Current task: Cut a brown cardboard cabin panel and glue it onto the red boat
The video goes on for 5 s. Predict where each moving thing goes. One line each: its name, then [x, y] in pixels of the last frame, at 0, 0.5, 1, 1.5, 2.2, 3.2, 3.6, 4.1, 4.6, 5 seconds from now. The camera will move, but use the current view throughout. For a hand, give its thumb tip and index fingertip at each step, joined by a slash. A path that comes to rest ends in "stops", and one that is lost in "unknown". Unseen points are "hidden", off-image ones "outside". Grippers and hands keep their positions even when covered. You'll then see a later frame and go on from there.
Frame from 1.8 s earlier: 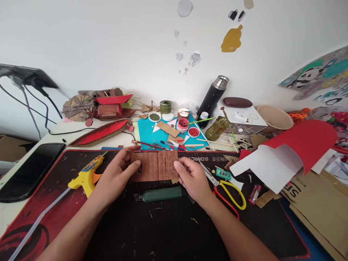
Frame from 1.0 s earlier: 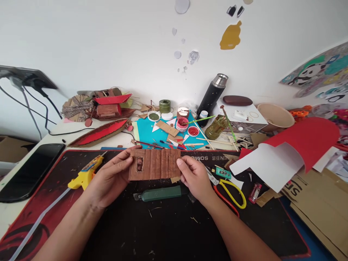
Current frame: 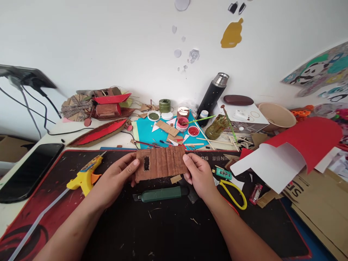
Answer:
brown cardboard panel: [161, 162] [159, 165] [158, 165] [159, 162] [127, 146] [128, 158] [138, 211] [136, 200] [156, 161] [173, 158]
small tan cardboard scrap: [176, 178] [176, 178] [176, 178] [176, 178] [162, 170] [164, 169] [157, 167] [122, 135] stops
left hand: [143, 161]/[146, 158] [139, 160]/[138, 166] [137, 161]/[135, 166] [143, 164]/[146, 166] [107, 146]/[113, 135] [108, 153]/[118, 141] [124, 198]/[145, 183] [127, 178]/[139, 169] [140, 152]/[150, 143] [170, 166]/[168, 166]
right hand: [183, 154]/[183, 167] [183, 154]/[182, 167] [179, 157]/[181, 168] [178, 159]/[179, 168] [166, 175]/[166, 173] [162, 173]/[164, 167] [153, 171]/[154, 167] [141, 152]/[144, 155] [162, 164]/[164, 169] [181, 156]/[177, 161]

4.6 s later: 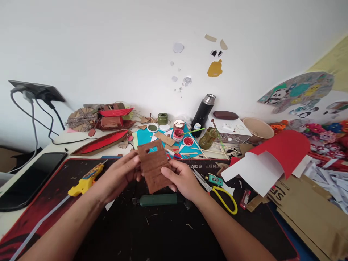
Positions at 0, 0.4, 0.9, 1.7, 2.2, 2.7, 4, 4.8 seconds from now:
brown cardboard panel: [156, 166] [170, 164] [173, 166] [172, 163] [167, 159] [166, 161] [170, 156] [167, 160]
left hand: [142, 157]/[150, 151] [167, 170]/[165, 172] [167, 177]/[165, 178] [164, 170]/[163, 174] [164, 171]/[164, 174] [166, 177]/[165, 178] [160, 171]/[153, 158] [163, 175]/[161, 176]
right hand: [161, 168]/[162, 174] [177, 161]/[173, 167] [180, 158]/[177, 165] [180, 159]/[175, 168] [173, 164]/[171, 176] [174, 163]/[175, 178] [172, 166]/[176, 177] [170, 168]/[175, 179]

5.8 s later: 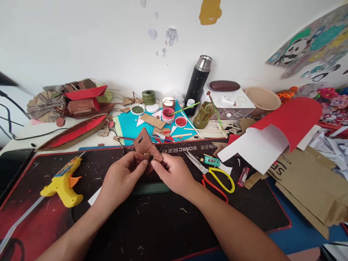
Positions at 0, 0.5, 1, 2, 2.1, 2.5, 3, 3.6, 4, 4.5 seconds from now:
brown cardboard panel: [147, 146] [147, 148] [141, 142] [146, 166] [145, 166] [141, 177] [141, 159] [140, 156] [141, 157] [137, 155]
teal lighter: [211, 161] [211, 161] [211, 161] [211, 161] [211, 161] [211, 161] [211, 161] [210, 161] [207, 160] [184, 172]
small brown cardboard cutout: [146, 156] [116, 140] hidden hidden hidden hidden hidden hidden hidden hidden
left hand: [149, 159]/[146, 163] [120, 144]/[120, 146] [121, 149]/[130, 150] [141, 161]/[149, 158] [139, 159]/[146, 159] [135, 166]/[141, 160] [132, 159]/[136, 152] [134, 154]/[132, 155] [134, 158]/[133, 152] [127, 153]/[129, 152]
right hand: [153, 162]/[159, 169] [155, 159]/[159, 168] [154, 159]/[159, 168] [158, 151]/[161, 161] [157, 153]/[159, 161] [158, 149]/[161, 157] [164, 149]/[164, 156] [210, 164]/[211, 158] [209, 164]/[210, 160] [180, 172]/[185, 164]

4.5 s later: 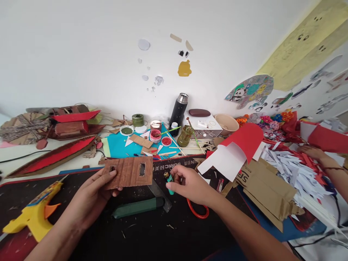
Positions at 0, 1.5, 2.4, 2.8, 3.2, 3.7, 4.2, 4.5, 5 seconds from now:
brown cardboard panel: [128, 173] [119, 167] [121, 169] [128, 176] [129, 178] [130, 182] [106, 158] [123, 163] [128, 166]
teal lighter: [170, 185] [148, 176] [151, 175] [151, 180] [151, 179] [151, 177] [152, 176] [153, 175] [152, 171]
left hand: [120, 171]/[119, 171] [109, 168]/[110, 160] [111, 168]/[111, 163] [118, 172]/[119, 169] [119, 174]/[119, 171] [121, 174]/[121, 172] [102, 165]/[100, 165] [121, 171]/[118, 172] [128, 172]/[123, 173]
right hand: [167, 186]/[171, 179] [146, 165]/[143, 177] [142, 174]/[144, 174] [134, 188]/[139, 186] [127, 190]/[126, 182] [128, 194]/[129, 185] [140, 176]/[146, 183] [141, 174]/[148, 184] [142, 170]/[147, 179]

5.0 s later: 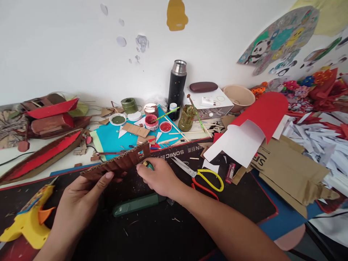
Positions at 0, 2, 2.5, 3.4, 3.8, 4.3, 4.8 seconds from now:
brown cardboard panel: [119, 163] [102, 171] [104, 159] [118, 168] [121, 171] [125, 172] [125, 172]
teal lighter: [149, 166] [150, 174] [148, 172] [152, 169] [149, 176] stops
left hand: [117, 172]/[115, 170] [80, 182]/[88, 190] [94, 168]/[97, 165] [115, 180]/[114, 179] [121, 183]/[122, 177] stops
right hand: [136, 166]/[144, 174] [141, 168]/[149, 178] [134, 172]/[144, 180] [139, 171]/[149, 177] [141, 177]/[149, 179] [144, 176]/[150, 176] [144, 173]/[149, 175]

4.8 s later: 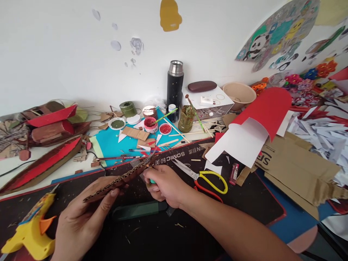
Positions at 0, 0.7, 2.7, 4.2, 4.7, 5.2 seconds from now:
brown cardboard panel: [124, 178] [101, 172] [104, 170] [121, 176] [122, 180] [120, 178]
teal lighter: [152, 180] [151, 171] hidden [150, 180] stops
left hand: [121, 189]/[121, 184] [92, 181]/[94, 189] [101, 179]/[103, 185] [115, 192]/[114, 186] [118, 194]/[122, 188] [116, 191]/[116, 188]
right hand: [144, 178]/[150, 180] [138, 171]/[149, 179] unknown

